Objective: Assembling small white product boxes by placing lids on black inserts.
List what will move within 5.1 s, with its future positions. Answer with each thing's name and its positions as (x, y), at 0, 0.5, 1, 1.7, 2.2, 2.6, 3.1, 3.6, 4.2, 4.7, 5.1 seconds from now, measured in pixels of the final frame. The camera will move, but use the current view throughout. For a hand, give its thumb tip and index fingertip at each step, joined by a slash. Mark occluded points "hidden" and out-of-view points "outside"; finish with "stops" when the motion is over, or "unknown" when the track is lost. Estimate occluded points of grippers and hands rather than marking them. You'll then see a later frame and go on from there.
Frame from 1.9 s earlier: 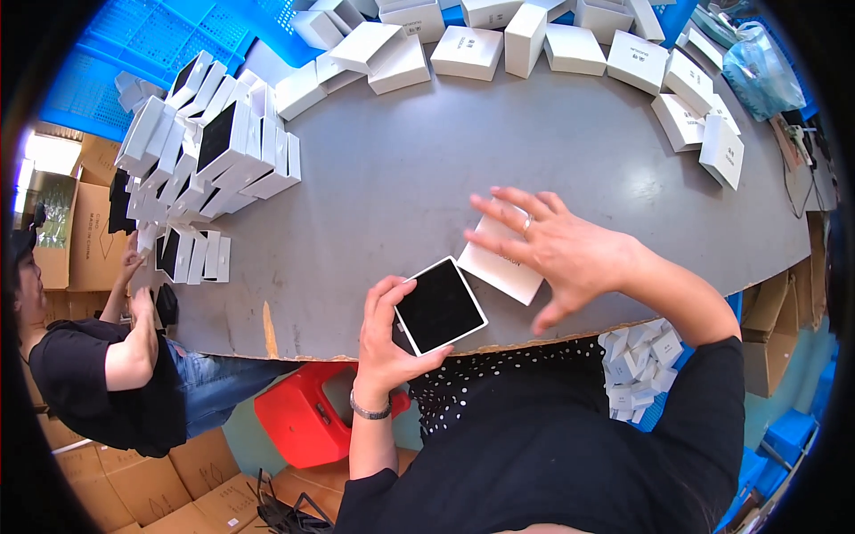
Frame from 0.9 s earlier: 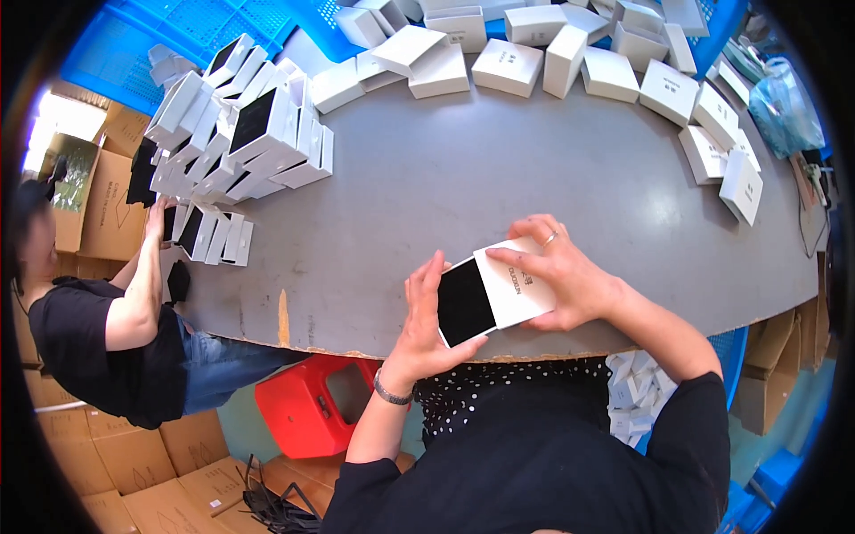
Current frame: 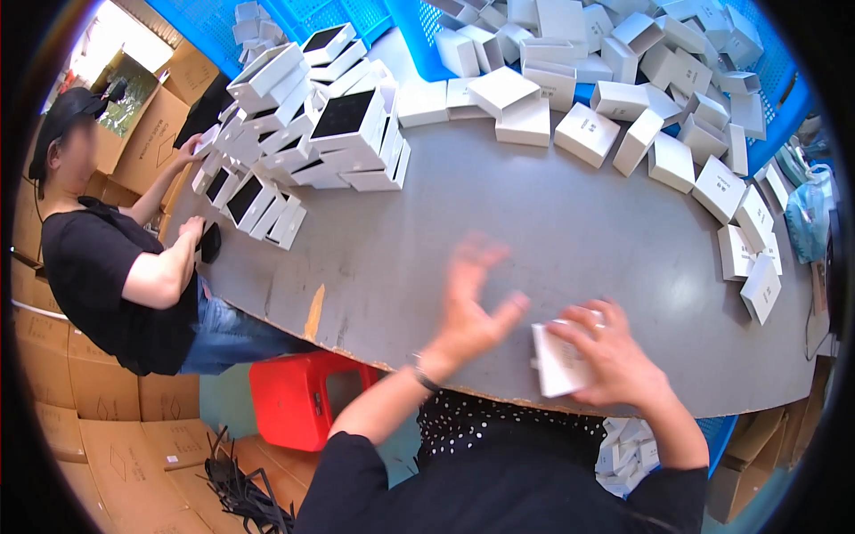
white tray with black insert: (349, 120) (409, 145) (501, 279) (501, 294) (482, 301) (503, 320) (505, 337) (514, 339) (510, 339) (516, 324) (514, 338)
white box sleeve with logo: (586, 135) (588, 137) (593, 242) (568, 271) (567, 303) (563, 313) (552, 334) (556, 335) (545, 333) (540, 319) (528, 338)
left hand: (503, 289)/(481, 238) (401, 188)/(386, 170) (493, 325)/(481, 259) (487, 331)/(474, 267) (468, 340)/(456, 277) (484, 352)/(475, 282) (479, 365)/(488, 295) (488, 371)/(505, 299) (492, 367)/(511, 300) (464, 300)/(465, 241) (509, 298)/(508, 238)
right hand: (576, 392)/(561, 327) (587, 174)/(595, 133) (593, 273)/(591, 221) (560, 312)/(584, 227) (583, 345)/(565, 340) (559, 348)/(560, 276) (560, 367)/(543, 303) (560, 373)/(542, 314) (557, 369)/(538, 313) (547, 358)/(530, 298) (537, 375)/(516, 315)

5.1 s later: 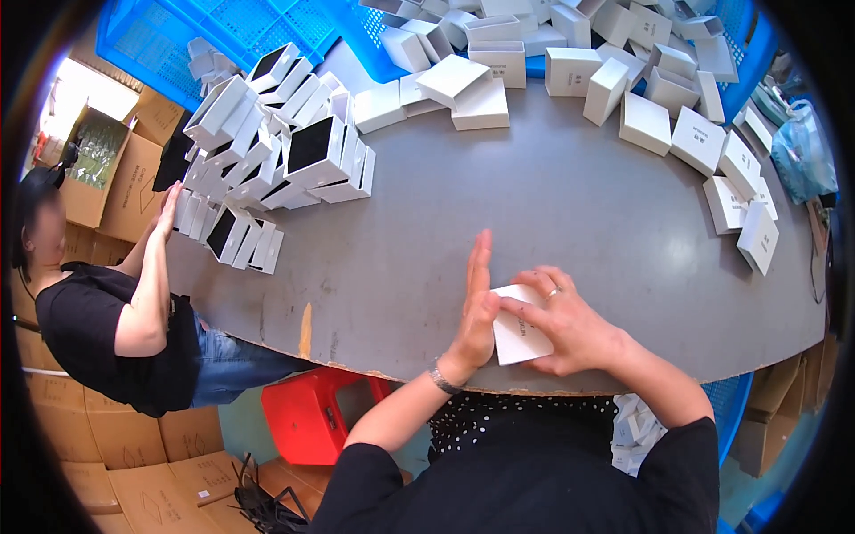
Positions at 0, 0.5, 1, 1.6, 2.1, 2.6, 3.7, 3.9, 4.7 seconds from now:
white box sleeve with logo: (522, 323) (736, 398) hidden hidden hidden hidden hidden hidden hidden
white tray with black insert: (315, 147) (318, 139) (497, 294) (515, 310) (529, 316) hidden hidden hidden hidden
white box sleeve with logo: (757, 238) (757, 238) (686, 289) (587, 304) (583, 304) (548, 316) hidden hidden hidden
white tray with black insert: hidden hidden (356, 153) (356, 153) (356, 153) (356, 153) (456, 274) (403, 250) (445, 320)
white box sleeve with logo: (724, 206) (724, 206) (724, 206) (724, 206) (724, 206) (724, 206) (618, 247) (609, 255) (589, 284)
white tray with black insert: hidden hidden (378, 169) (378, 169) (378, 169) (378, 169) (479, 223) (430, 206) (491, 253)
white tray with black insert: hidden hidden (389, 178) (389, 178) (389, 178) (389, 178) (443, 201) stops
left hand: (486, 288)/(481, 227) (332, 166)/(311, 155) (432, 310)/(443, 303) (508, 340)/(489, 291) (510, 349)/(508, 297) (542, 333)/(500, 257) (448, 298)/(433, 272) (417, 274)/(378, 244) (439, 334)/(418, 307)
right hand: (534, 360)/(500, 302) (728, 342)/(757, 308) (670, 272)/(703, 264) (580, 336)/(578, 264) (574, 340)/(563, 273) (544, 348)/(527, 292) (622, 287)/(642, 240) (608, 300)/(624, 247) (578, 316)/(585, 261)

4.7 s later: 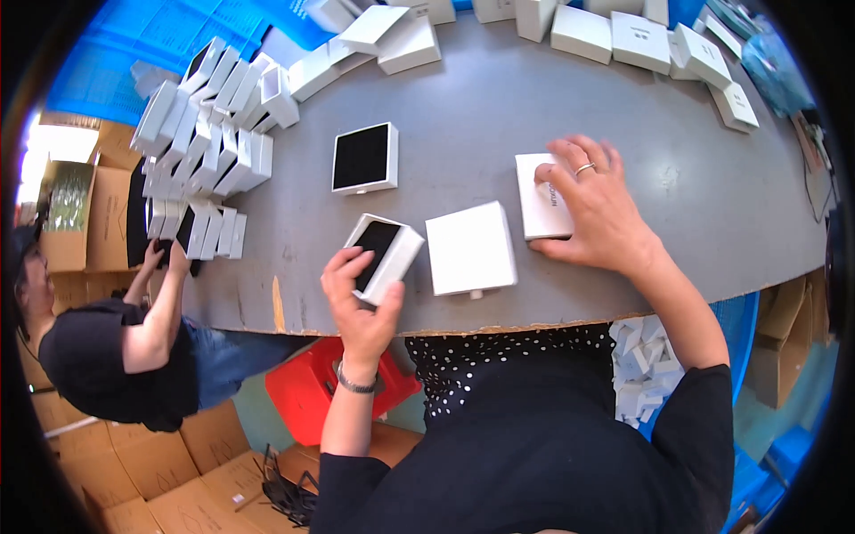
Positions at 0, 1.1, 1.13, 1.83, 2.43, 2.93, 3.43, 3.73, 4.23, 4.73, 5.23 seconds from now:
white tray with black insert: (381, 258) (425, 285) (424, 286) (525, 282) (524, 269) (577, 254) hidden hidden hidden hidden hidden
white box sleeve with logo: (548, 196) (580, 248) (577, 253) (575, 258) (574, 262) (574, 273) (701, 303) hidden hidden hidden hidden
white tray with black insert: (470, 248) (470, 248) (470, 248) (470, 248) (470, 248) (470, 248) (423, 190) (451, 220) (509, 227) (519, 238) hidden
white box sleeve with logo: (640, 43) (640, 43) (640, 43) (640, 43) (640, 43) (640, 43) (640, 43) (644, 42) (616, 217) (588, 246) (555, 263)
left hand: (397, 279)/(369, 254) (369, 282)/(397, 254) (362, 280)/(399, 253) (500, 314)/(477, 236) (494, 313)/(483, 222) (553, 322)/(503, 208) (489, 247)/(487, 191) (467, 254)/(460, 198) (494, 306)/(471, 223) (512, 272)/(521, 190) (567, 313)/(546, 185)
right hand: (546, 235)/(540, 173) (587, 291)/(564, 192) (590, 293)/(559, 194) (575, 297)/(557, 222) (584, 302)/(556, 230) (565, 310)/(542, 250) (659, 176)/(668, 116) (632, 69)/(635, 34) (629, 272)/(617, 232) (596, 287)/(586, 254) (550, 295)/(541, 251)

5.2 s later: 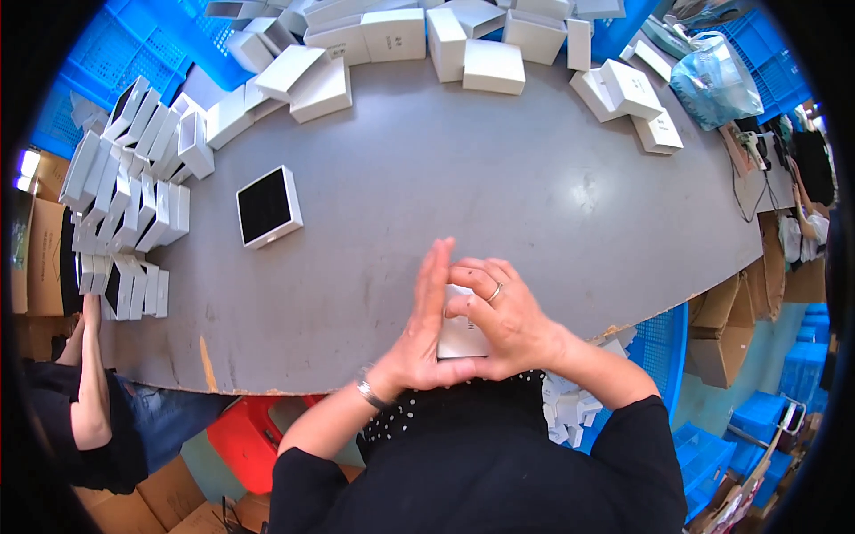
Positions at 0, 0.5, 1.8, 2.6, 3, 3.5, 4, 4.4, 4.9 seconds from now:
white box sleeve with logo: (464, 324) (675, 302) stops
white tray with black insert: (269, 207) (273, 206) (330, 286) (351, 278) (361, 287) (354, 274) (393, 267) (423, 262) (460, 258)
white box sleeve with logo: (631, 88) (629, 86) (423, 218) (408, 255) (415, 263) (407, 254) (374, 290) (444, 255) (485, 255)
white box sleeve with logo: (594, 95) (599, 98) (570, 154) stops
left hand: (482, 368)/(451, 247) (299, 249)/(271, 210) (350, 322)/(328, 282) (370, 318)/(353, 270) (383, 321)/(362, 282) (382, 317)/(359, 259) (411, 298)/(352, 223) (176, 236)/(154, 236) (238, 303)/(196, 282)
right hand: (464, 348)/(449, 312) (618, 142)/(623, 85) (433, 217)/(429, 187) (438, 294)/(397, 240) (448, 294)/(409, 248) (432, 297)/(401, 251) (407, 318)/(377, 275) (467, 292)/(451, 248) (498, 292)/(491, 248)

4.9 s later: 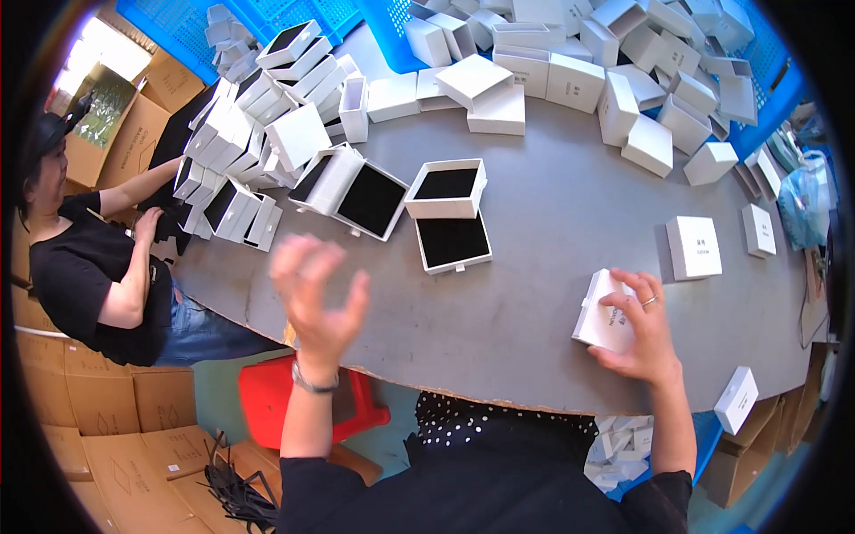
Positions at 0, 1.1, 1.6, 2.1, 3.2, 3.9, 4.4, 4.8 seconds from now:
white box sleeve with logo: (693, 247) (688, 244) (648, 326) (616, 345) (627, 346) (705, 365) stops
white tray with black insert: (453, 240) (453, 240) (453, 240) (527, 292) (597, 333) hidden hidden hidden
white tray with black insert: (448, 188) (448, 188) (448, 188) (448, 188) (448, 188) (568, 283) (555, 262) (561, 303)
white box sleeve with logo: (648, 144) (648, 144) (648, 144) (648, 144) (648, 144) (635, 236) (613, 285) (618, 314)
white tray with black insert: hidden (446, 249) (428, 216) (438, 215) stops
white tray with black insert: (371, 200) (371, 200) (388, 246) (370, 240) stops
left hand: (365, 274)/(334, 239) (314, 213)/(325, 178) (442, 266)/(452, 236) (509, 334)/(503, 320) (593, 348)/(613, 265) (556, 321)/(536, 270) (540, 296)/(533, 220) (536, 329)/(557, 257)
right hand: (598, 347)/(609, 307) (675, 280)/(700, 237) (614, 368)/(645, 322) (593, 387)/(630, 310) (600, 381)/(619, 324) (636, 257)/(633, 211) (601, 310)/(611, 227) (584, 342)/(585, 256)

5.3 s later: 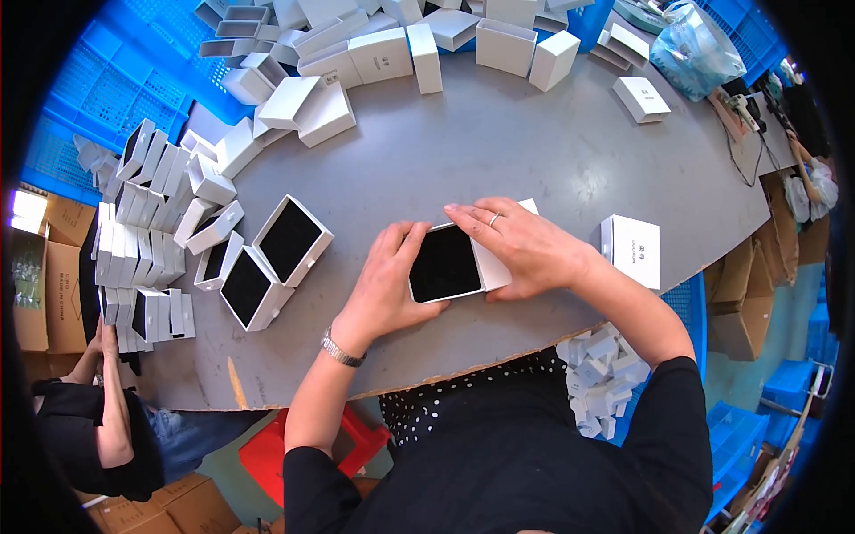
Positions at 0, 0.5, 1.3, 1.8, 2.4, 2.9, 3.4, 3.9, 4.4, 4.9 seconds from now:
white box sleeve with logo: (631, 251) (631, 251) (581, 261) (639, 317) hidden hidden hidden hidden hidden hidden
white box sleeve with logo: (505, 246) (507, 245) (520, 234) (629, 302) hidden hidden hidden hidden hidden hidden
white box sleeve with logo: (641, 100) (641, 100) (641, 100) (641, 100) (584, 155) (530, 245) (523, 290) (517, 304) (501, 317) hidden
white tray with black insert: (291, 239) (291, 239) (291, 239) (291, 239) (386, 236) (398, 232) (461, 330) (462, 327) hidden hidden
white tray with black insert: hidden hidden hidden hidden (380, 193) (413, 209) (413, 209) (413, 209) (413, 209) (416, 227)
left hand: (436, 298)/(429, 224) (449, 297)/(432, 223) (495, 209)/(475, 164) (482, 290)/(488, 225) (405, 282)/(406, 242) (399, 277)/(407, 232) (444, 370)/(463, 334) (452, 365)/(463, 323) (522, 352)/(477, 256) (429, 276)/(394, 222)
right hand: (492, 288)/(447, 207) (486, 287)/(448, 201) (563, 264)/(571, 204) (642, 352)/(650, 308) (576, 197)/(593, 145) (541, 280)/(528, 210) (531, 322)/(518, 256) (521, 334)/(504, 274) (501, 354)/(476, 304) (432, 84)/(420, 22)

